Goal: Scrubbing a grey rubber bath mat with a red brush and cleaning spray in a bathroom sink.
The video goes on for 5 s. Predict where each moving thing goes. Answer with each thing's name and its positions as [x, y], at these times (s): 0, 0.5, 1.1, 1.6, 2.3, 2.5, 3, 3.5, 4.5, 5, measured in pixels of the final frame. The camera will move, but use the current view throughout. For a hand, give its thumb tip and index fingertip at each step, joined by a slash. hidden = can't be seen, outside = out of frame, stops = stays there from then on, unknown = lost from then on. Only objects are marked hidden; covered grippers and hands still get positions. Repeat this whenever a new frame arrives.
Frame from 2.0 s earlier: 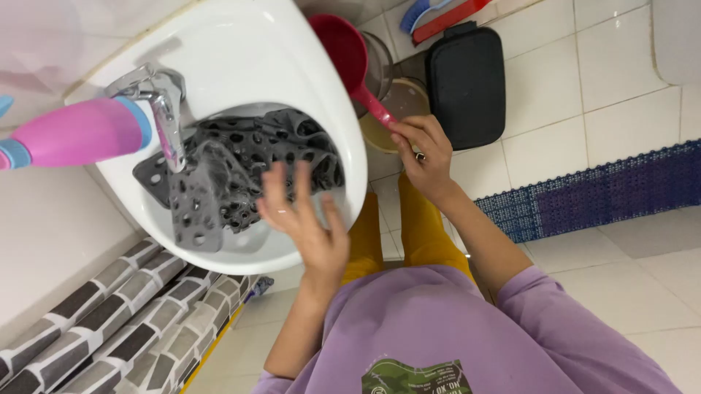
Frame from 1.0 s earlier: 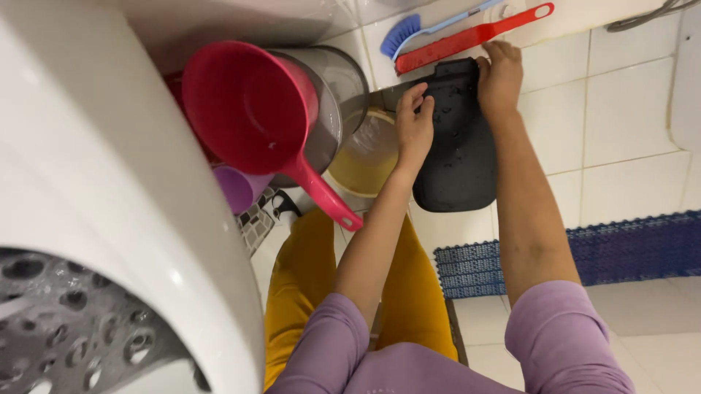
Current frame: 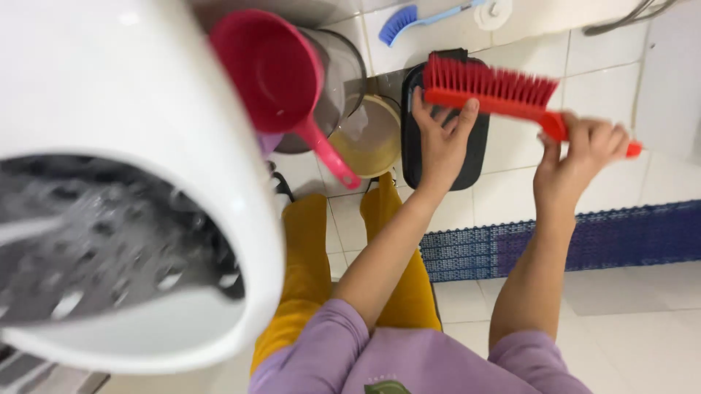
red scrub brush: [515, 104] [568, 211] [477, 198] [457, 162] [445, 134] [468, 115] [474, 123] [435, 125] [439, 110] [450, 110]
grey rubber bath mat: [104, 235] [104, 235] [419, 123] [426, 116] [421, 100] [422, 93] [427, 93] stops
left hand: [470, 106]/[419, 88] [550, 160]/[517, 108] [409, 89]/[396, 90] [409, 83]/[398, 95] [396, 66]/[389, 81] [393, 62]/[386, 79] [395, 55]/[386, 74] [405, 58]/[400, 65] [402, 58]/[402, 64] [401, 54]/[397, 65]
right hand: [541, 137]/[559, 123] [532, 175]/[583, 150] [457, 135]/[473, 129] [455, 135]/[480, 92] [452, 127]/[450, 81] [479, 110]/[482, 77] [474, 117]/[486, 73] [442, 122]/[448, 78] [452, 113]/[452, 70] [464, 114]/[469, 69]

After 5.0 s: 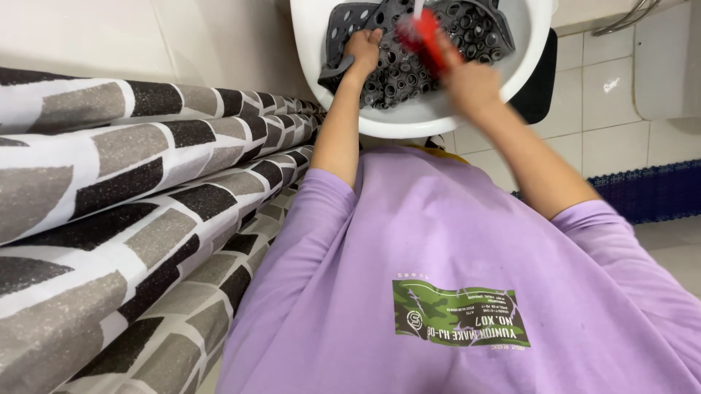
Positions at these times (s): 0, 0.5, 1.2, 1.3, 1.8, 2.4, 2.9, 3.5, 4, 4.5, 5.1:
red scrub brush: [428, 44] [447, 37] [418, 62] [457, 50] [474, 48] [507, 48] [469, 57] [448, 48] [413, 80] [418, 72] [478, 25]
grey rubber bath mat: [411, 57] [409, 59] [427, 48] [419, 55] [418, 61] [420, 64] [425, 66] [420, 64] [433, 60] [432, 60] [418, 74]
left hand: [379, 26]/[376, 39] [375, 26]/[374, 39] [408, 88]/[384, 49] [416, 87]/[373, 48] [416, 82]/[374, 42] [407, 50]/[401, 51] [405, 46]/[398, 54] [406, 87]/[395, 48] [394, 81]/[384, 50] [397, 68]/[389, 47] [388, 55]/[382, 70]
right hand: [446, 79]/[447, 31] [456, 66]/[458, 21] [431, 94]/[423, 49] [467, 82]/[464, 33] [486, 69]/[485, 25] [508, 66]/[530, 11] [473, 90]/[485, 41] [452, 87]/[462, 39] [430, 112]/[423, 70] [443, 104]/[445, 80] [479, 59]/[485, 11]

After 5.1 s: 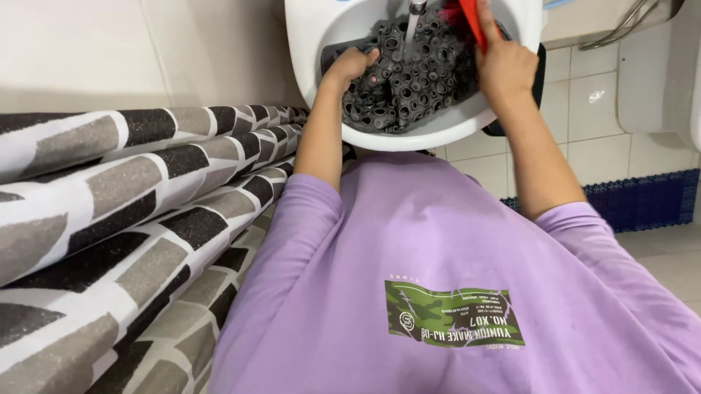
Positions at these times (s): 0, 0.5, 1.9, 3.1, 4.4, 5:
red scrub brush: [470, 22] [428, 43] [477, 66] outside [469, 20] [465, 27]
pink spray bottle: outside outside outside outside hidden [362, 130]
left hand: [381, 50]/[375, 66] [374, 35]/[373, 52] [410, 108]/[392, 39] [399, 75]/[385, 28] unknown
right hand: [470, 56]/[477, 7] [439, 76]/[433, 32] [487, 76]/[484, 40] outside [458, 26]/[474, 18] [459, 26]/[472, 17]

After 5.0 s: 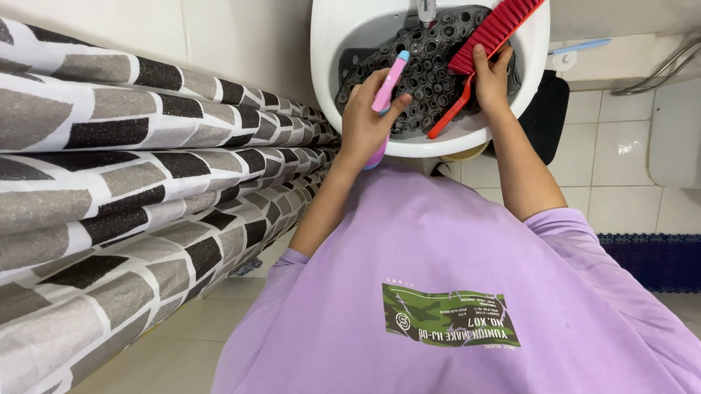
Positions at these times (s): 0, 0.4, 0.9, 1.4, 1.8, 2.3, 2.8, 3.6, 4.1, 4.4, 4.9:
red scrub brush: [485, 46] [482, 47] [481, 43] [480, 43] [475, 44] [476, 45] [478, 44] [480, 41] [489, 38] [494, 32] [445, 35]
grey rubber bath mat: [422, 71] [422, 71] [422, 71] [422, 71] [422, 71] [422, 71] [422, 71] [422, 71] [422, 71] [422, 71] [429, 57]
pink spray bottle: [376, 131] [364, 141] [370, 146] [362, 155] [367, 157] [377, 158] [377, 160] [370, 160] [368, 99] [367, 61] outside
left hand: [412, 95]/[396, 72] [412, 104]/[384, 115] [400, 104]/[378, 120] [388, 113]/[369, 129] [395, 119]/[377, 134] [417, 118]/[392, 135] [407, 105]/[391, 127] [389, 98]/[378, 119] unknown
right hand: [480, 44]/[493, 38] [478, 44]/[491, 38] [479, 40]/[492, 35] [481, 42]/[495, 31] [478, 36]/[492, 27] [480, 38]/[492, 28] [480, 39]/[490, 32] [481, 39]/[495, 28] [490, 34]/[497, 23] [499, 24]/[497, 22] [454, 75]/[475, 27]

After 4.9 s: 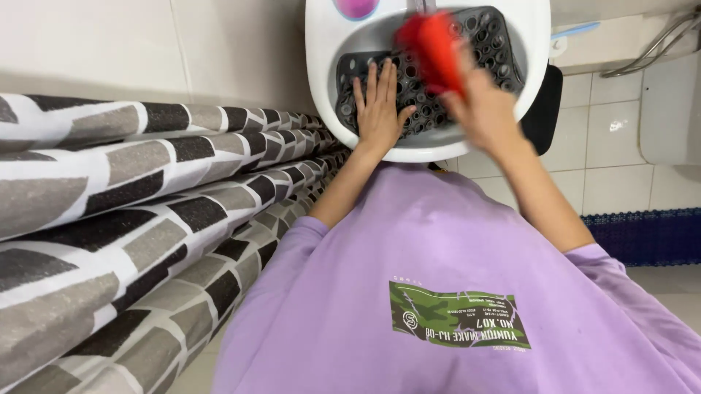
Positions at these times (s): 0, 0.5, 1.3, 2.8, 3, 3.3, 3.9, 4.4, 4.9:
red scrub brush: [436, 55] [438, 72] [481, 73] [457, 66] [414, 85] [448, 73] [463, 62] [458, 62] [425, 95]
grey rubber bath mat: [422, 77] [425, 86] [425, 90] [421, 85] [426, 79] [420, 88] [418, 80] [419, 83] [422, 75]
left hand: [411, 101]/[386, 64] [428, 122]/[389, 78] [426, 123]/[388, 79] [423, 121]/[390, 75] [420, 120]/[384, 72] [407, 103]/[390, 73] [378, 67]/[374, 74] [419, 116]/[389, 66] [416, 124]/[387, 64]
right hand: [448, 93]/[466, 46] [458, 104]/[451, 59] [491, 101]/[479, 66] [471, 94]/[459, 53] [441, 109]/[431, 70] [462, 100]/[455, 55] [466, 86]/[459, 48] [455, 94]/[464, 67] [453, 110]/[456, 103]

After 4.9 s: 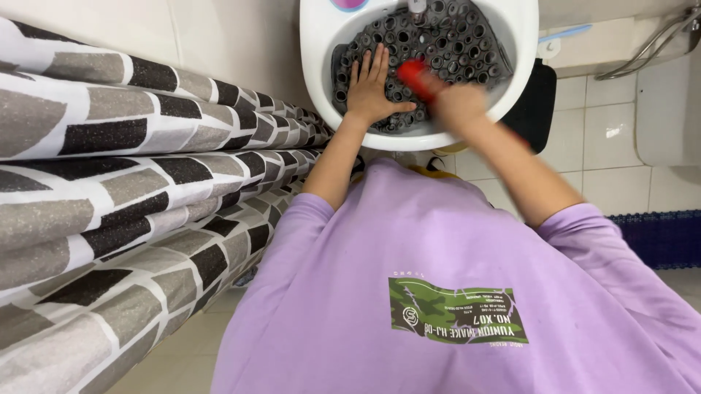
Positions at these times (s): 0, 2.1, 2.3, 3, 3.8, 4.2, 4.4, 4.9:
red scrub brush: [423, 83] [427, 42] [426, 43] [424, 45] stops
pink spray bottle: [348, 3] outside [364, 36] [354, 148] [340, 155] [340, 156] [340, 152] [350, 148]
left hand: [413, 110]/[385, 50] outside unknown
right hand: [451, 97]/[454, 91] [436, 69]/[440, 26] [435, 70]/[439, 26] [433, 74]/[437, 29] stops

